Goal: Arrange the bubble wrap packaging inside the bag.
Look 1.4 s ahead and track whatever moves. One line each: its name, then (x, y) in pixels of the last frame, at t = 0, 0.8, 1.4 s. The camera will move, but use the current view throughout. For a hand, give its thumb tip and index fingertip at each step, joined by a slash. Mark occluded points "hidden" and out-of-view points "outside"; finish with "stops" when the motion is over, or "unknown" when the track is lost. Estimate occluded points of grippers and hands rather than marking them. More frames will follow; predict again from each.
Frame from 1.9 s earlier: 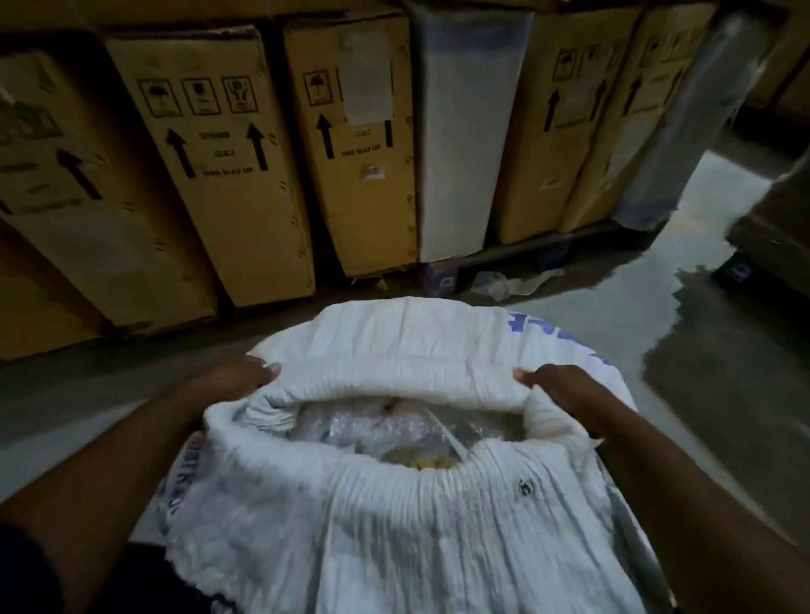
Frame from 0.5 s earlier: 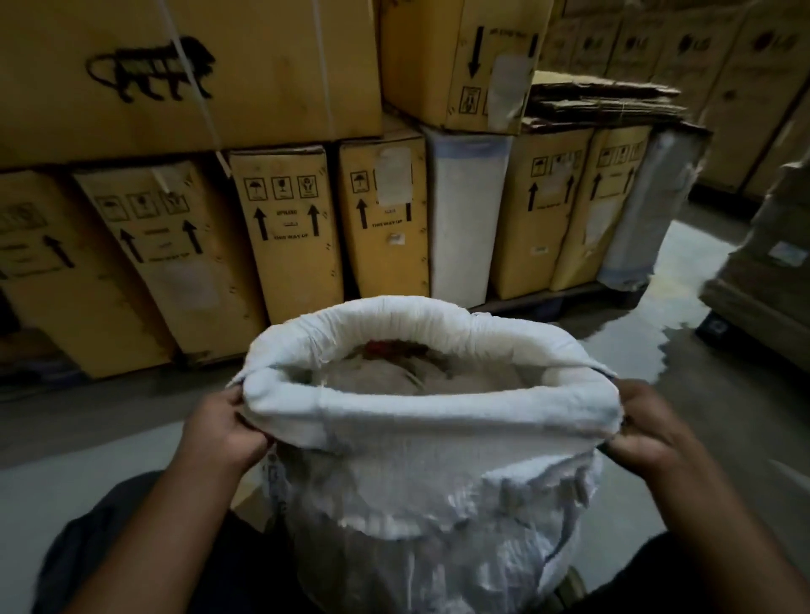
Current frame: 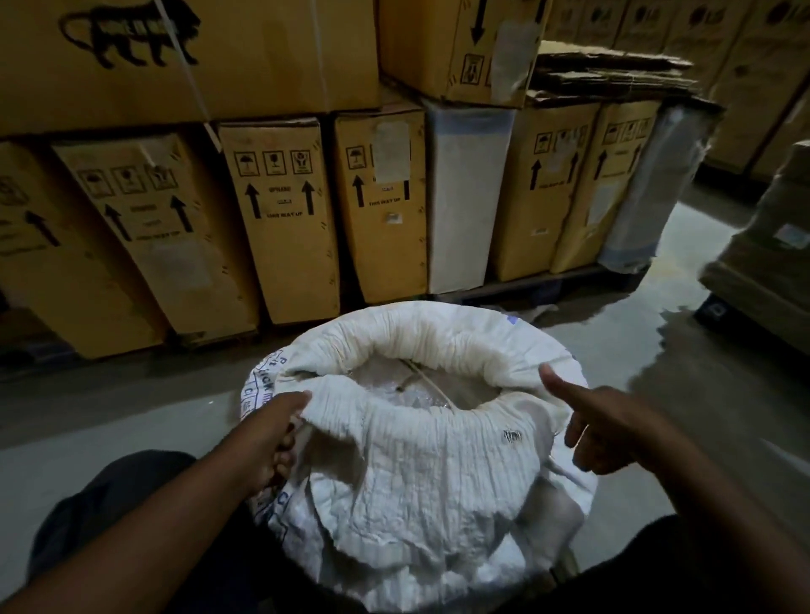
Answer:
left hand: (311, 396)/(301, 431) (330, 442)/(270, 407) (364, 499)/(331, 476)
right hand: (541, 371)/(569, 446) (514, 447)/(570, 403) (481, 489)/(508, 393)

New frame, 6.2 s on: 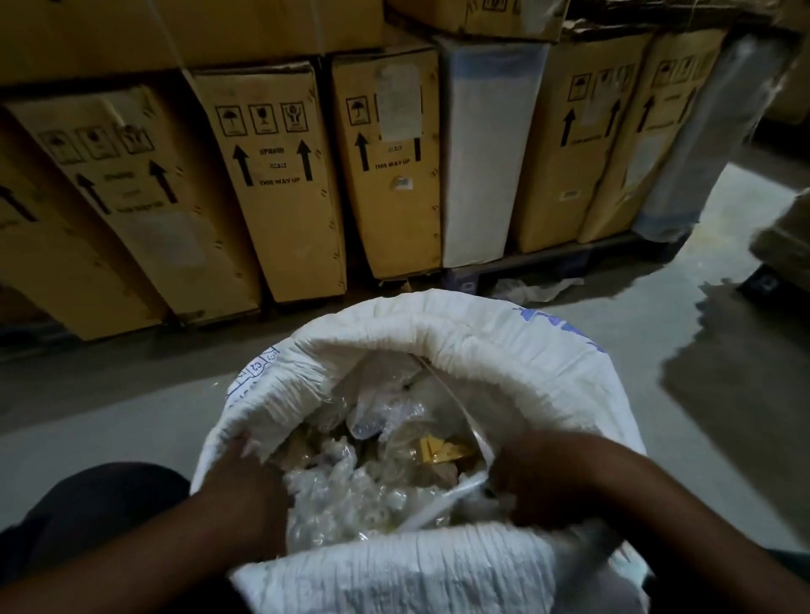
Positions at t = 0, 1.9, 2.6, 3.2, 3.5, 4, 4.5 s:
white woven sack: (418, 456) (417, 476) (421, 471) (425, 434) (422, 441) (416, 460) (427, 417)
clear bubble wrap packaging: (380, 462) (398, 437) (404, 425) (381, 364) stops
left hand: (284, 558)/(281, 522) (345, 515)/(351, 478) (370, 487)/(384, 434) (295, 393)/(293, 314) (353, 393)/(362, 354) (382, 423)/(371, 345) (391, 446)/(364, 396)
right hand: (513, 523)/(508, 507) (531, 573)/(531, 561) (486, 459)/(496, 412) (534, 362)/(548, 316) (477, 390)/(480, 360) (492, 416)/(494, 360) (459, 450)/(489, 411)

